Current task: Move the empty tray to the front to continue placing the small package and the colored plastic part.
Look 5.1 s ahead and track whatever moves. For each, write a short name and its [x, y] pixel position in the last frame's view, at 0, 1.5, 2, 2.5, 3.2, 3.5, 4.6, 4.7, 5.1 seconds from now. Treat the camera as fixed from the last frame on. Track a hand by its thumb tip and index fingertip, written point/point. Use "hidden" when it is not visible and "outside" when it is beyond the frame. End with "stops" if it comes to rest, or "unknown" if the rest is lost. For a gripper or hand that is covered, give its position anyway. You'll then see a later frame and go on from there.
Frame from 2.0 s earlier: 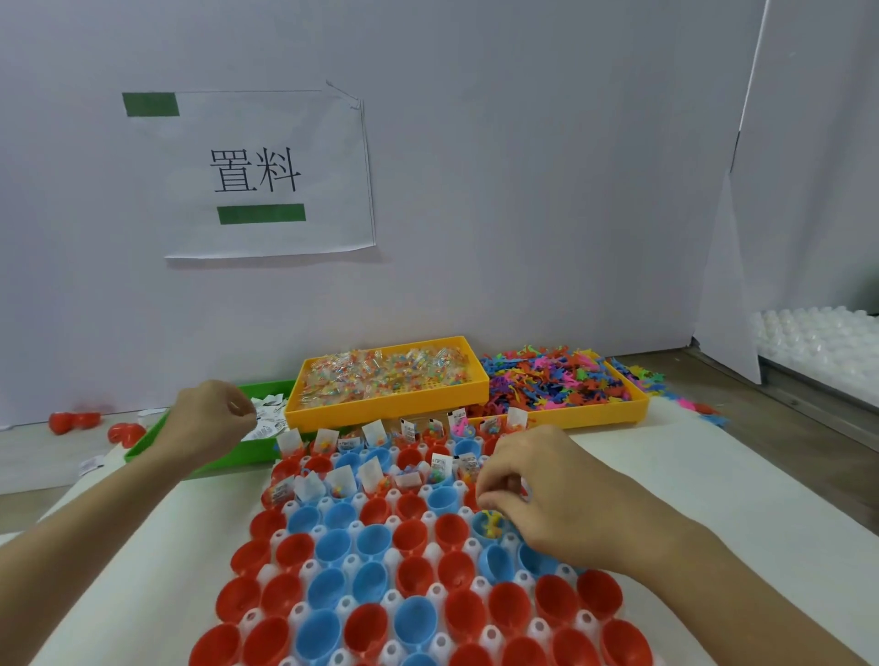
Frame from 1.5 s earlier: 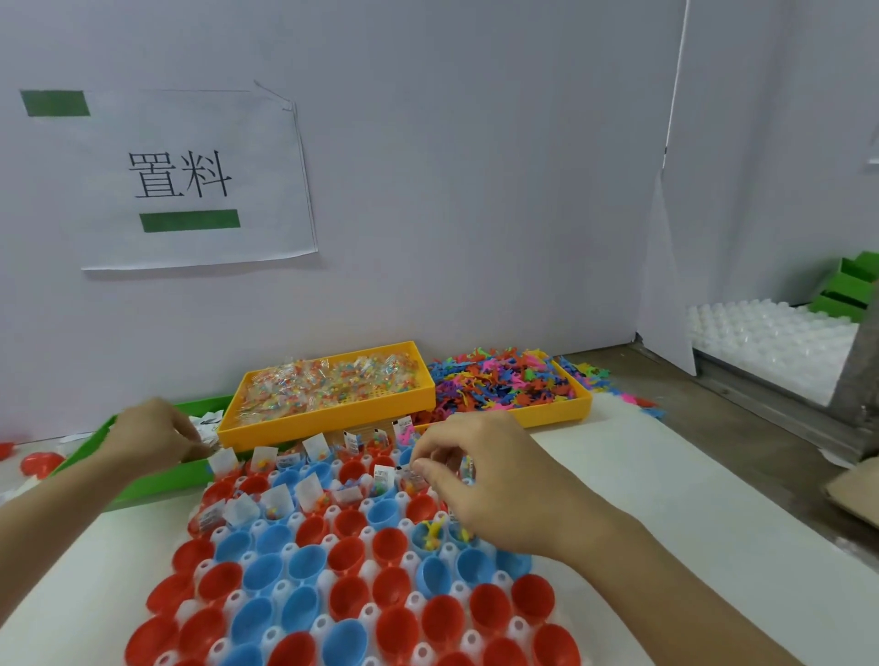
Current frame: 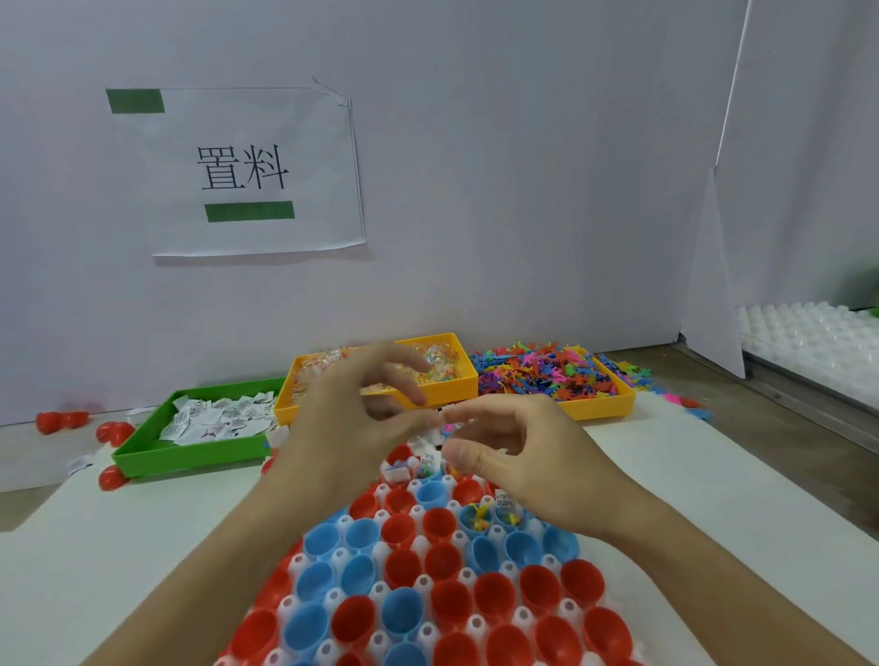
small folded white paper slip: hidden [475, 491] [477, 505] stops
small red plastic toy part: hidden hidden hidden hidden hidden hidden [560, 394] [529, 398] [451, 464]
left hand: [444, 420]/[433, 372] [439, 426]/[433, 428] [436, 425]/[436, 425] [430, 421]/[432, 423] [376, 386]/[383, 387] [228, 424]/[232, 432] [193, 463]/[212, 469] stops
right hand: [441, 443]/[436, 420] [470, 476]/[465, 475] [479, 484]/[460, 499] [470, 486]/[452, 487] [538, 396]/[520, 386] [603, 415]/[587, 389] [573, 401]/[568, 385] [539, 405]/[529, 393] [462, 468]/[447, 470]

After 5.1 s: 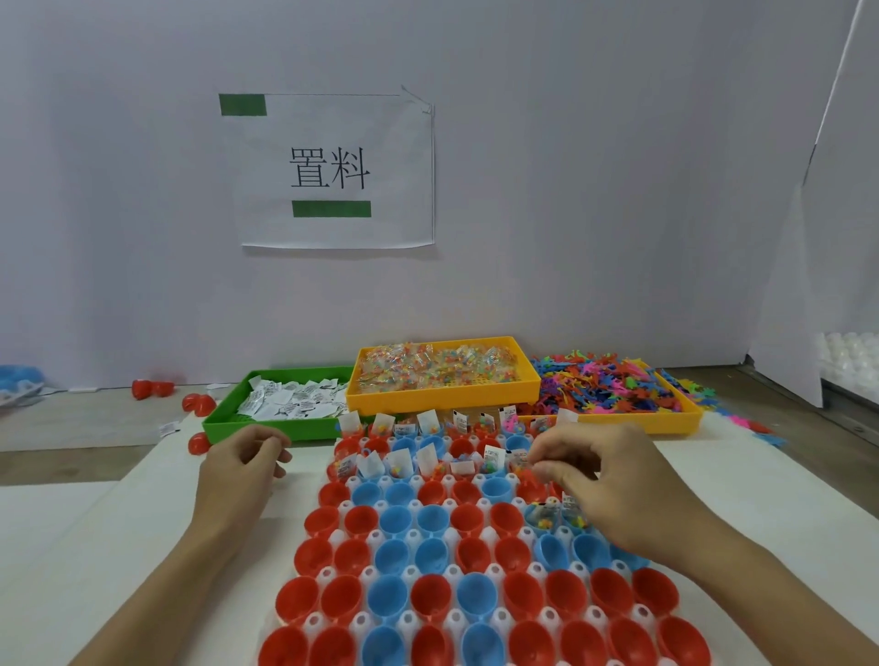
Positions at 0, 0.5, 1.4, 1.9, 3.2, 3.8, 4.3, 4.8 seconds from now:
small red plastic toy part: [523, 461] [517, 500] [499, 508] stops
small clear packet of colored bits: hidden hidden hidden hidden [492, 361] [474, 438] [445, 461] [447, 469]
left hand: [272, 440]/[292, 442] [269, 442]/[287, 437] [269, 447]/[288, 438] [270, 445]/[290, 437] [280, 448]/[303, 442] [459, 455]/[457, 429] [443, 472]/[440, 460] [439, 474]/[455, 463]
right hand: [532, 467]/[522, 466] [521, 484]/[501, 488] [488, 478]/[471, 484] [509, 416]/[489, 413] [502, 342]/[486, 352] [496, 416]/[477, 418] [476, 436]/[457, 439] [454, 471]/[443, 458]

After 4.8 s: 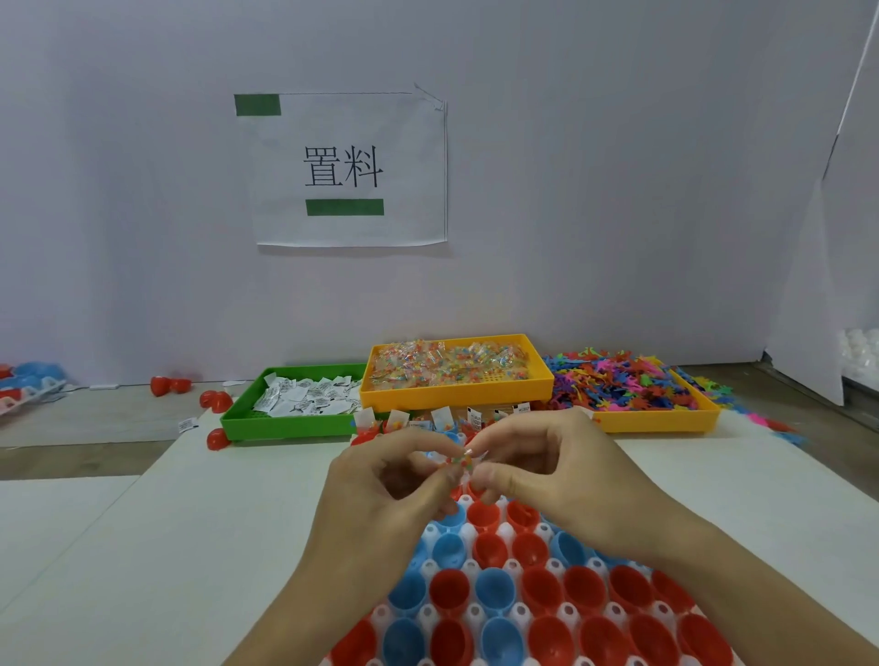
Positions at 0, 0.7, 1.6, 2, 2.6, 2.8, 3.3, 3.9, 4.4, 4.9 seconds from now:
small clear packet of colored bits: [466, 464] [469, 464] [464, 463] [518, 480] [524, 507] stops
left hand: [457, 469]/[473, 458] [464, 479]/[473, 449] [462, 478]/[471, 465] [424, 450]/[429, 427] [340, 410]/[367, 418] [295, 405]/[316, 407] [344, 406]/[333, 402] [327, 377]/[321, 374] [333, 384]/[324, 389] [332, 364]/[320, 377]
right hand: [472, 466]/[461, 454] [470, 469]/[468, 458] [470, 461]/[462, 454] [520, 471]/[517, 476] [505, 496]/[494, 495] [509, 493]/[498, 486] [507, 463]/[497, 460] [518, 447]/[502, 440] stops

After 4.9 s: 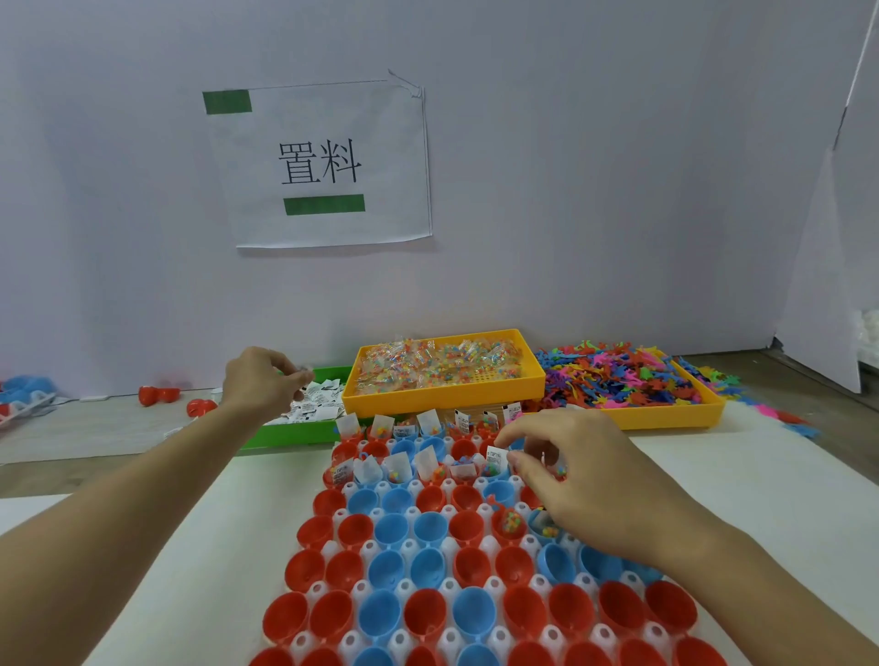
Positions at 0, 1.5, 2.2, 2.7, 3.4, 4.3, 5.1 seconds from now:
small folded white paper slip: [306, 373] [501, 503] [513, 505] [513, 520] [506, 532] stops
left hand: [314, 369]/[302, 383] [487, 498]/[495, 494] [496, 529]/[496, 528] [492, 525]/[511, 512] [508, 522]/[512, 520] [512, 510]/[514, 506] [517, 513]/[524, 508]
right hand: [503, 451]/[487, 445] [510, 491]/[504, 499] [517, 494]/[505, 501] [521, 502]/[510, 517] [504, 520]/[493, 528] [499, 508]/[515, 517] [499, 512]/[514, 521]

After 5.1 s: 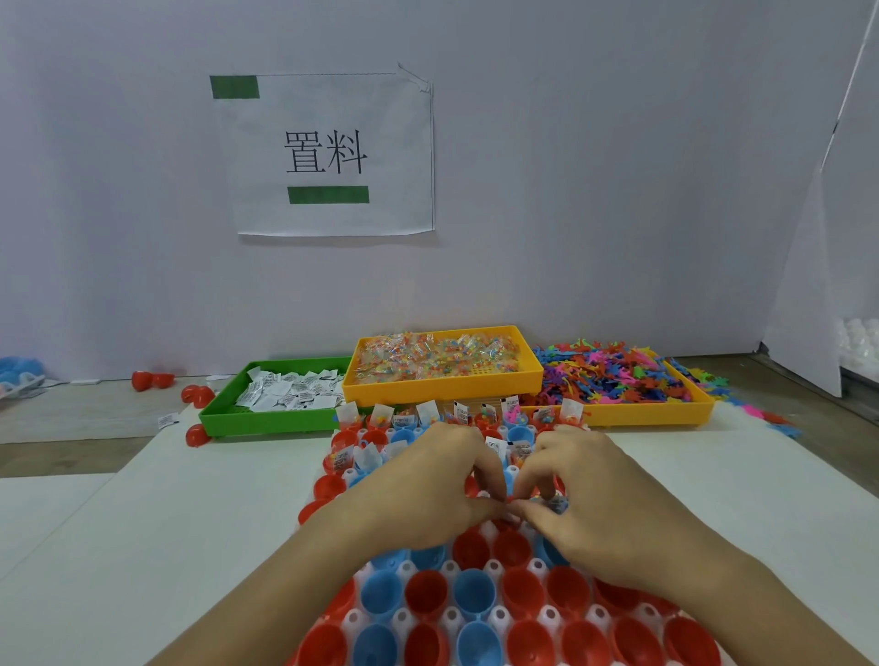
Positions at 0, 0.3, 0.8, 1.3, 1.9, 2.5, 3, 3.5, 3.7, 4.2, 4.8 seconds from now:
small red plastic toy part: hidden hidden hidden hidden [578, 378] [528, 404] [486, 456] [481, 463] [464, 467] [465, 489] [466, 509]
left hand: [516, 499]/[522, 495] [516, 494]/[522, 492] [354, 369]/[362, 378] [279, 423]/[297, 453] [279, 426]/[298, 451] [280, 429]/[299, 446] [460, 447]/[467, 437] [474, 454]/[492, 449] [460, 454]/[475, 454] [459, 475]/[473, 474] [439, 436]/[462, 417]
right hand: [499, 498]/[513, 506] [499, 487]/[510, 493] [628, 393]/[608, 389] [577, 377]/[578, 363] [582, 370]/[591, 369] [533, 407]/[526, 398] [486, 458]/[478, 449] [487, 462]/[475, 448] [509, 439]/[497, 426] [527, 437]/[508, 428] [528, 440]/[507, 433]

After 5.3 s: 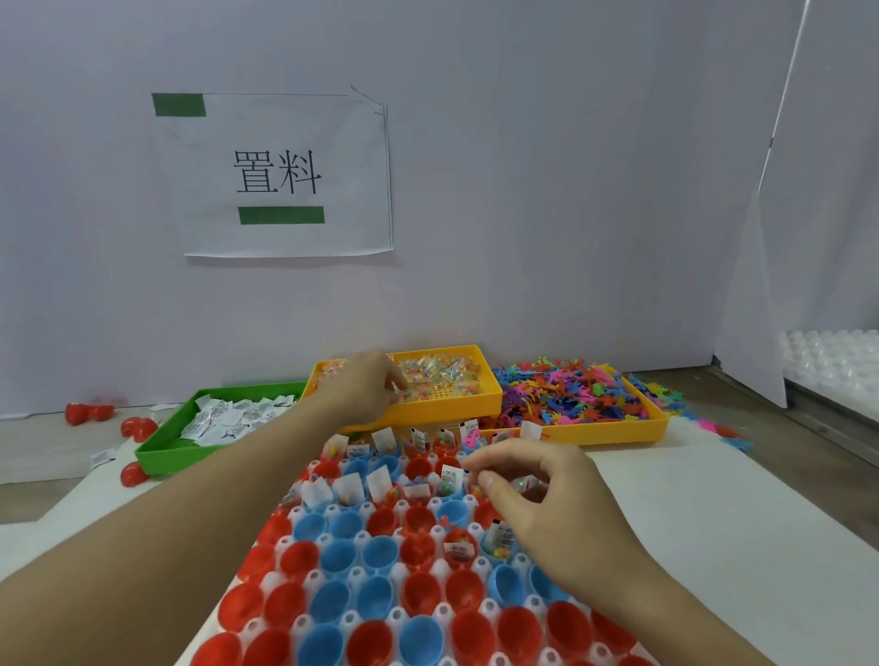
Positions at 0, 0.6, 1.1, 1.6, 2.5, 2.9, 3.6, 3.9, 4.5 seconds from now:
small clear packet of colored bits: hidden [404, 347] [440, 459] [450, 479] [447, 473] [408, 505] [419, 540] stops
left hand: [390, 390]/[404, 386] [408, 338]/[403, 333] [463, 462]/[450, 468] [461, 480]/[456, 466] [461, 472]/[453, 460] [414, 486]/[417, 489] [425, 525]/[433, 523] [438, 507]/[436, 514] [272, 432]/[282, 422]
right hand: [481, 469]/[458, 464] [476, 470]/[455, 461] [453, 481]/[439, 453] [455, 482]/[450, 468] [460, 479]/[451, 470] [478, 454]/[460, 447] [480, 454]/[457, 455] [481, 452]/[459, 453] [499, 434]/[475, 440]

